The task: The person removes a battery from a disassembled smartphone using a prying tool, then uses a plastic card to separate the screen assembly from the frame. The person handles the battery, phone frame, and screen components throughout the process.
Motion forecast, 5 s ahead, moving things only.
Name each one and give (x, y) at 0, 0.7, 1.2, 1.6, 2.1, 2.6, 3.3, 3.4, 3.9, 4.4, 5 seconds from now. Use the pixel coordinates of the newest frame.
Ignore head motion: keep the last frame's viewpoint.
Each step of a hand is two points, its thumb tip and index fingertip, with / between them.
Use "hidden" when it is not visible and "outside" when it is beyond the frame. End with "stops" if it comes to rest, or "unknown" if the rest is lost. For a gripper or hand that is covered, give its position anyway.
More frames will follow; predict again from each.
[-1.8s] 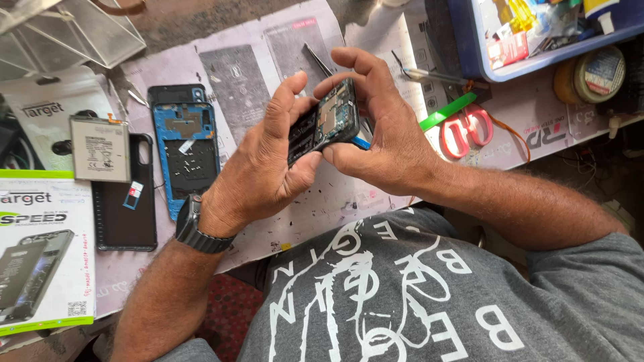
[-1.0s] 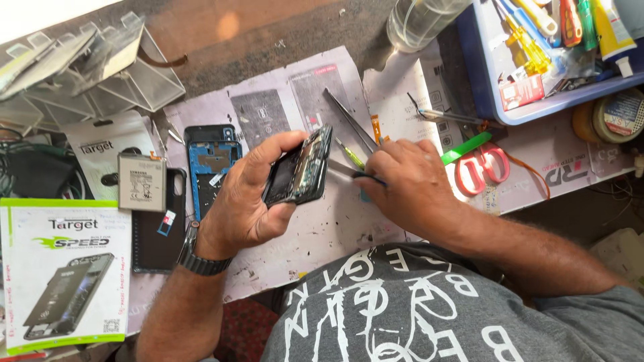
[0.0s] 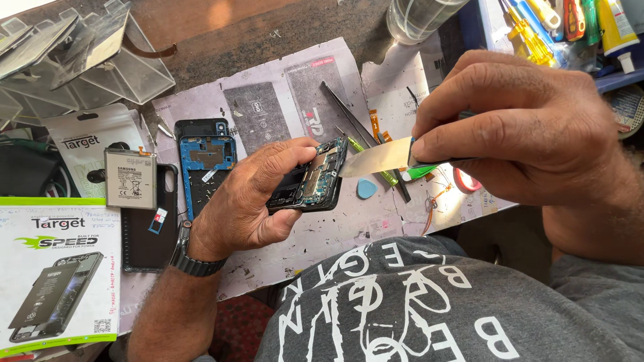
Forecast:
black smartphone screen assembly: (311, 180) (313, 197) (338, 244) (335, 244) (341, 243) (341, 241) (340, 237) (339, 237) (333, 236) stops
thin metal pry card with blue and black label: (415, 152) (402, 156) (410, 160) (414, 170) (425, 191) (441, 183) (450, 183) (449, 185) (437, 183) stops
left hand: (301, 214)/(308, 151) (283, 221)/(330, 179) (304, 240)/(359, 229) (302, 238)/(351, 228) (311, 239)/(358, 229) (308, 236)/(356, 229) (309, 229)/(361, 225) (308, 229)/(360, 224) (302, 225)/(359, 222) (304, 228)/(357, 223) (301, 229)/(353, 220)
right hand: (425, 158)/(421, 145) (366, 187)/(352, 165) (388, 206)/(371, 189) (383, 206)/(372, 195) (405, 221)/(388, 202) (410, 213)/(396, 195) (405, 207)/(400, 190) (401, 209)/(399, 189) (397, 207)/(393, 191) (405, 204)/(404, 186) (395, 203)/(392, 187)

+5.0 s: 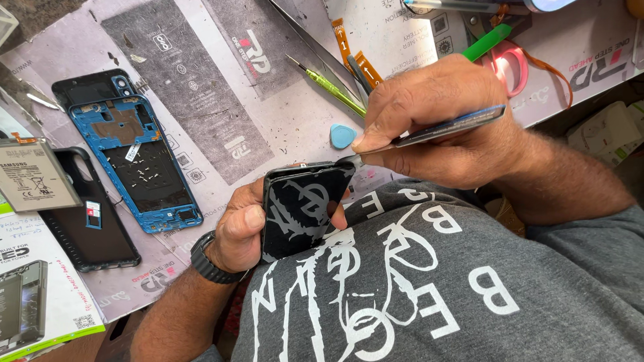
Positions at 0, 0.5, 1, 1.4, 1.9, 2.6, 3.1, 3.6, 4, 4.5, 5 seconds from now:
black smartphone screen assembly: (301, 208) (305, 211) (309, 224) (311, 224) (311, 221) (298, 205) (311, 211) (323, 213) (326, 213) (324, 211) (315, 206)
thin metal pry card with blue and black label: (423, 135) (430, 140) (421, 181) (405, 201) (395, 208) (355, 119) (372, 126) (374, 162) (373, 165) (363, 156) (349, 140)
left hand: (258, 214)/(326, 177) (261, 218)/(326, 179) (277, 253)/(321, 195) (297, 258)/(328, 183) (328, 268)/(339, 174) (237, 182)/(329, 153) (262, 191)/(329, 158) (314, 212)/(301, 190) (310, 204)/(306, 193) (312, 199)/(302, 188) (303, 202)/(294, 185)
right hand: (369, 163)/(360, 147) (380, 172)/(375, 156) (396, 197)/(359, 184) (373, 207)/(356, 189) (360, 209)/(346, 194) (336, 165)/(321, 150) (348, 179)/(329, 169) (354, 199)/(333, 183) (351, 204)/(333, 185) (339, 188)/(328, 177) (333, 180)/(318, 165)

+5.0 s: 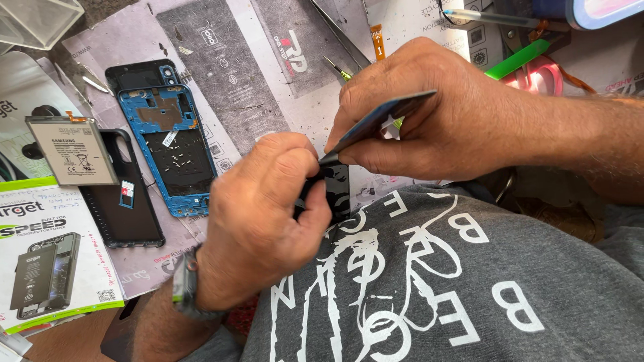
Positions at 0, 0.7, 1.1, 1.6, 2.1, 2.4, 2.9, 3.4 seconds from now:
black smartphone screen assembly: (330, 191) (317, 204) (317, 204) (318, 206) (317, 202) (320, 199) (322, 196) (317, 193)
thin metal pry card with blue and black label: (372, 124) (406, 136) (400, 132) (404, 141) (397, 140) (402, 142) (396, 131) (397, 135)
left hand: (318, 187)/(312, 166) (279, 181)/(346, 164) (275, 178)/(339, 165) (276, 181)/(339, 174) (273, 181)/(329, 172) (276, 172)/(331, 174) (279, 166)/(335, 171) (268, 165)/(324, 167)
right hand: (352, 165)/(339, 148) (372, 177)/(353, 159) (367, 180)/(351, 166) (370, 184)/(349, 167) (360, 179)/(349, 162) (359, 174)/(353, 159) (363, 167)/(352, 158) (361, 171)/(350, 152)

